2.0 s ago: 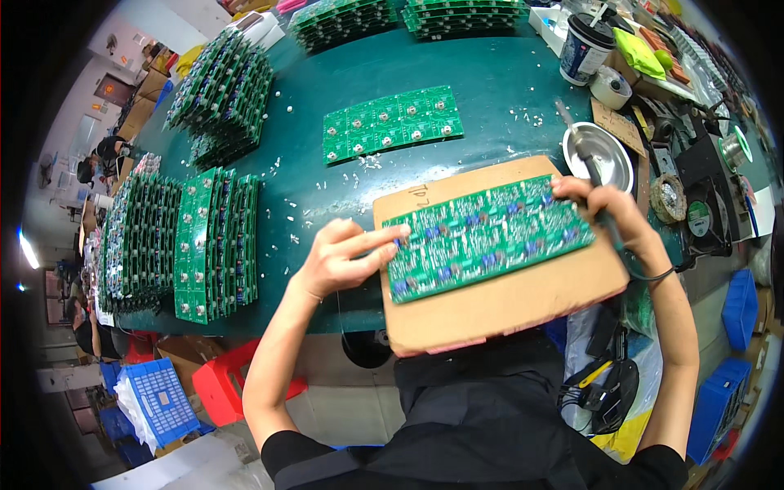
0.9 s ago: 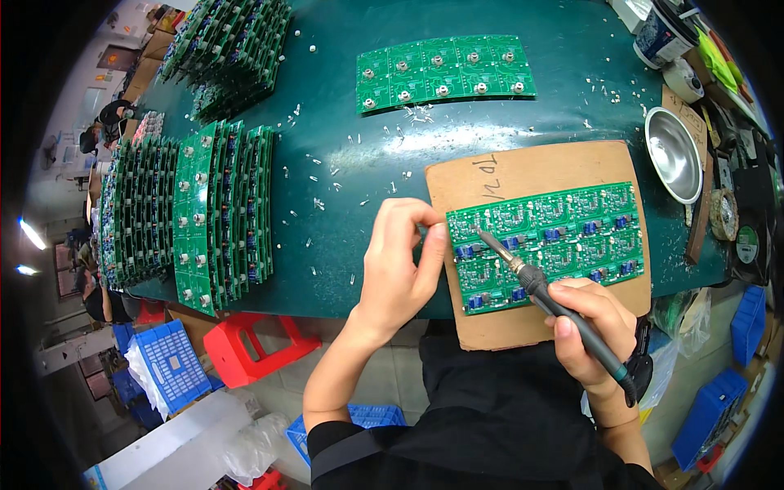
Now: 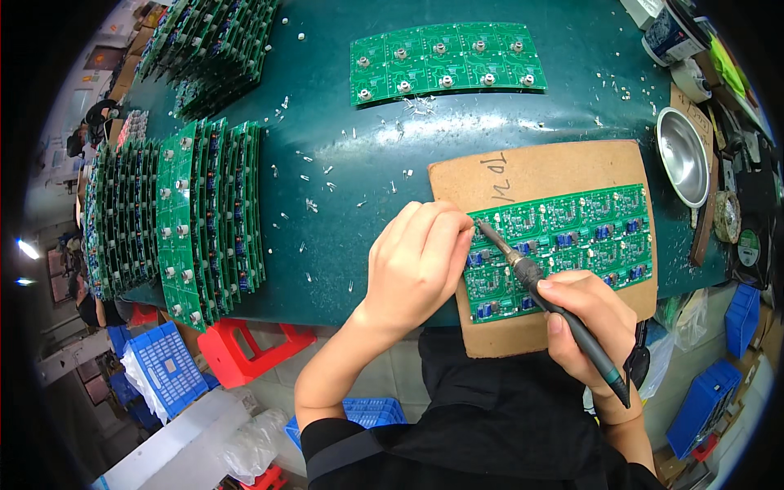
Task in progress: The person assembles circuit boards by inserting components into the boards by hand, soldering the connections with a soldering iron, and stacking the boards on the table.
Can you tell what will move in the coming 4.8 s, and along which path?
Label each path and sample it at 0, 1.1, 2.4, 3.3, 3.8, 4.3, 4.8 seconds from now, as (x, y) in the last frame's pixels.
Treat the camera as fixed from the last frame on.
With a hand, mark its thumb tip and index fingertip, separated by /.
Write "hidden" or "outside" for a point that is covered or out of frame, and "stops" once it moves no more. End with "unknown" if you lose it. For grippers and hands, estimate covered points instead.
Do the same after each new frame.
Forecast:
soldering iron: (551, 304) (596, 293) (622, 289) (638, 279) (644, 279) (635, 275) (718, 270)
left hand: (459, 231)/(461, 226) (503, 220)/(508, 215) (534, 212)/(538, 205) (541, 212)/(548, 209) (540, 216)/(542, 209) (542, 213)/(548, 212) (536, 213)/(546, 206)
right hand: (551, 314)/(547, 283) (595, 303)/(592, 277) (619, 297)/(621, 267) (638, 292)/(636, 263) (649, 292)/(646, 266) (634, 285)/(632, 258) (724, 259)/(731, 242)

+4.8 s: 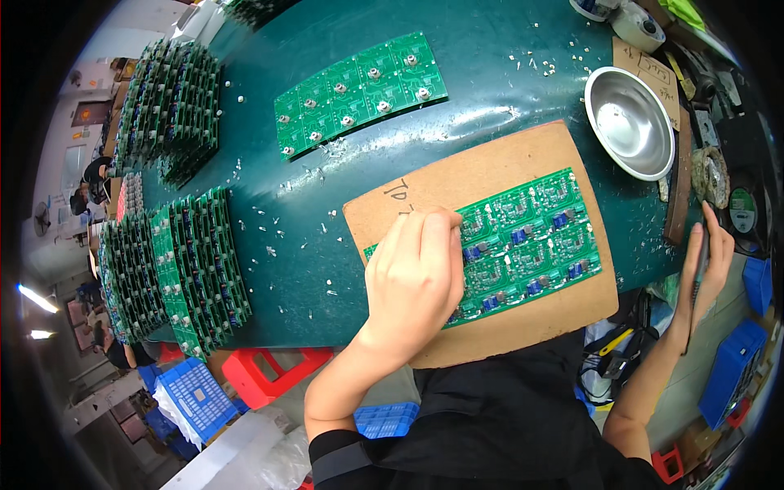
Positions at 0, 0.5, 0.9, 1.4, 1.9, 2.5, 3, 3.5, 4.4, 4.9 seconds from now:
soldering iron: (703, 245) (632, 277) (592, 277) (586, 276) (595, 269) (631, 263) (625, 257) (628, 255) (663, 267) (468, 371)
left hand: (446, 230)/(451, 222) (461, 219)/(454, 205) (488, 213)/(488, 203) (490, 211)/(489, 205) (495, 210)/(499, 205) (527, 197)/(527, 186) (529, 196)/(528, 187) (534, 192)/(537, 188) (403, 247)/(402, 237) (386, 298)/(382, 300)
right hand: (710, 232)/(716, 209) (651, 297)/(651, 266) (596, 286)/(592, 262) (587, 288)/(583, 259) (599, 282)/(592, 257) (640, 277)/(633, 252) (629, 269)/(625, 246) (633, 269)/(627, 242) (661, 301)/(665, 270) (473, 372)/(460, 360)

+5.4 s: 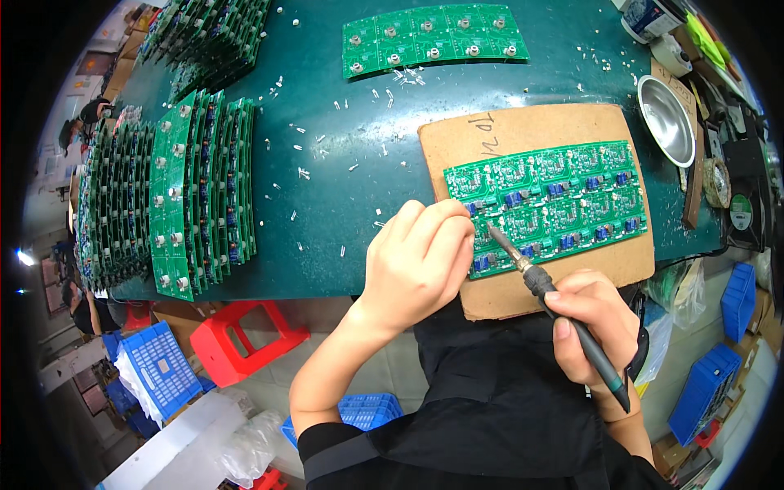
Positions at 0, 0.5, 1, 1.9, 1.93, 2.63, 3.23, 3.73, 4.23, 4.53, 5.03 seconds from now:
soldering iron: (559, 309) (601, 300) (588, 296) (625, 283) (624, 282) (642, 277) (653, 273) (657, 268) (704, 258) (709, 245) (700, 251)
left hand: (461, 235)/(465, 231) (470, 231)/(474, 220) (497, 217)/(504, 211) (537, 217)/(547, 209) (537, 216)/(547, 208) (542, 214)/(554, 209) (572, 203)/(583, 195) (573, 200)/(586, 198) (577, 209)/(584, 199) (570, 180)/(565, 166) (620, 147)/(613, 131)
right hand: (558, 316)/(554, 294) (605, 312)/(604, 292) (588, 303)/(585, 280) (627, 295)/(625, 274) (626, 294)/(625, 272) (646, 291)/(640, 271) (651, 281)/(648, 262) (660, 277)/(656, 259) (707, 238)/(714, 223) (706, 238)/(713, 222) (704, 266)/(705, 248)

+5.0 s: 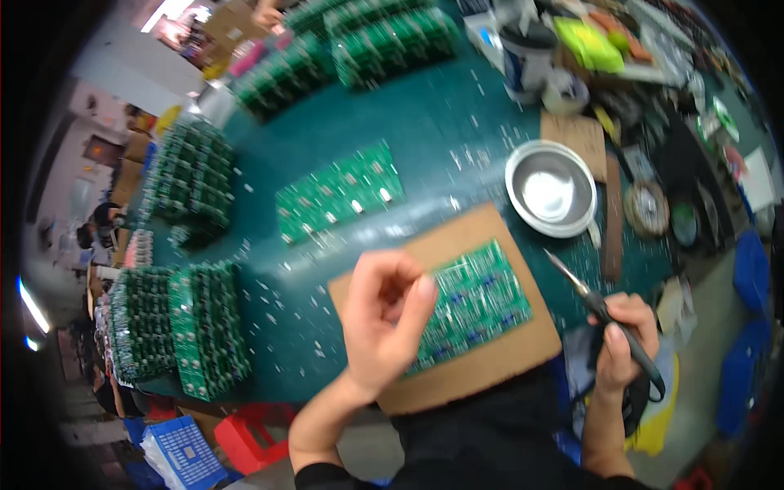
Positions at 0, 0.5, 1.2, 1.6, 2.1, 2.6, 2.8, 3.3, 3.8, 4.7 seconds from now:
green circuit board panel: (453, 311) (453, 311) (453, 311) (453, 311) (442, 307) (447, 312) (439, 324) (434, 334) (427, 334) (413, 339)
soldering iron: (603, 314) (573, 343) (571, 336) (648, 289) (571, 282) (597, 285) (588, 317) (580, 323) (563, 328) (555, 324)
left hand: (430, 284)/(419, 275) (480, 304)/(481, 298) (488, 297)/(492, 295) (488, 302)/(485, 305) (368, 328)/(352, 311) (343, 311)/(332, 300) (340, 304)/(334, 296) (346, 308)/(338, 305) (348, 307)/(337, 300) (365, 319)/(363, 295)
right hand: (609, 328)/(612, 307) (568, 342)/(569, 331) (579, 335)/(578, 322) (639, 264)/(643, 244) (532, 314)/(549, 303) (539, 324)/(554, 303) (519, 341)/(538, 324) (507, 357)/(528, 341) (485, 364)/(502, 351) (475, 361)/(489, 354)

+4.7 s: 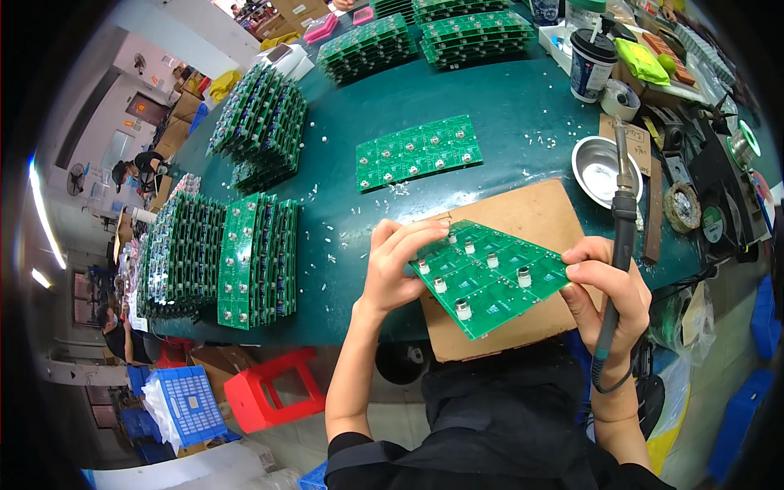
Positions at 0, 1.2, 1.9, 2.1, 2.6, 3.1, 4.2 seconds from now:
green circuit board panel: (488, 274) (499, 210) (505, 213) (504, 208) (483, 220) (391, 161) (240, 255)
soldering iron: (622, 245) (577, 320) (592, 319) (584, 310) (685, 256) (668, 261) (650, 245)
thin solder wire: hidden hidden hidden hidden hidden (376, 306) (246, 334)
left hand: (435, 261)/(444, 231) (481, 274)/(470, 232) (484, 281)/(473, 240) (484, 273)/(473, 233) (471, 274)/(462, 237) (389, 262)/(360, 233) (220, 273)/(220, 266)
right hand: (554, 282)/(573, 264) (585, 334)/(572, 310) (596, 333)/(580, 307) (594, 320)/(578, 298) (686, 240)/(689, 222) (668, 230)/(669, 209) (647, 219)/(644, 202)

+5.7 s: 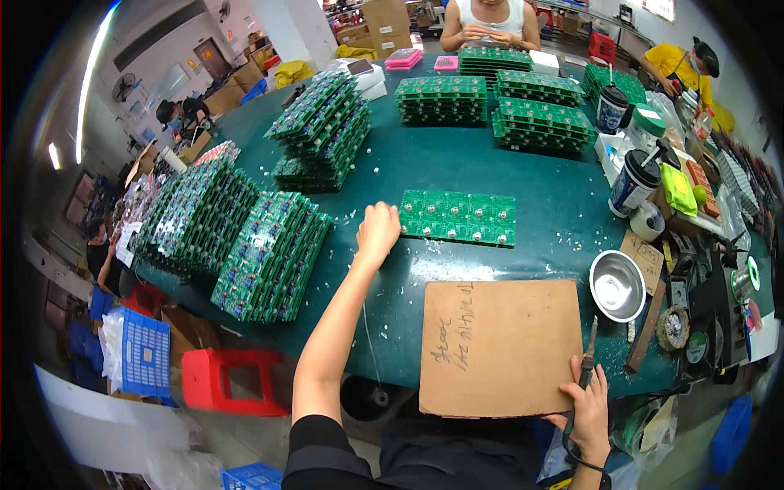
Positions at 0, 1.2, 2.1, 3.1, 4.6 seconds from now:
green circuit board panel: (458, 217) (458, 213) (459, 224) hidden (480, 342)
soldering iron: (584, 377) (587, 376) (672, 349) (607, 319) (535, 354)
cardboard pad with red foam backing: (501, 348) (500, 346) (515, 331) (481, 319) (480, 334)
thin solder wire: (369, 337) (373, 326) hidden hidden (395, 337)
left hand: (395, 209)/(387, 213) (403, 215)/(398, 216) (389, 241)/(389, 234) (380, 328)/(384, 309) (402, 303)/(409, 296)
right hand: (544, 418)/(569, 388) (565, 398)/(572, 388) (646, 340)/(663, 334) (569, 307)/(582, 304) (525, 382)/(534, 349)

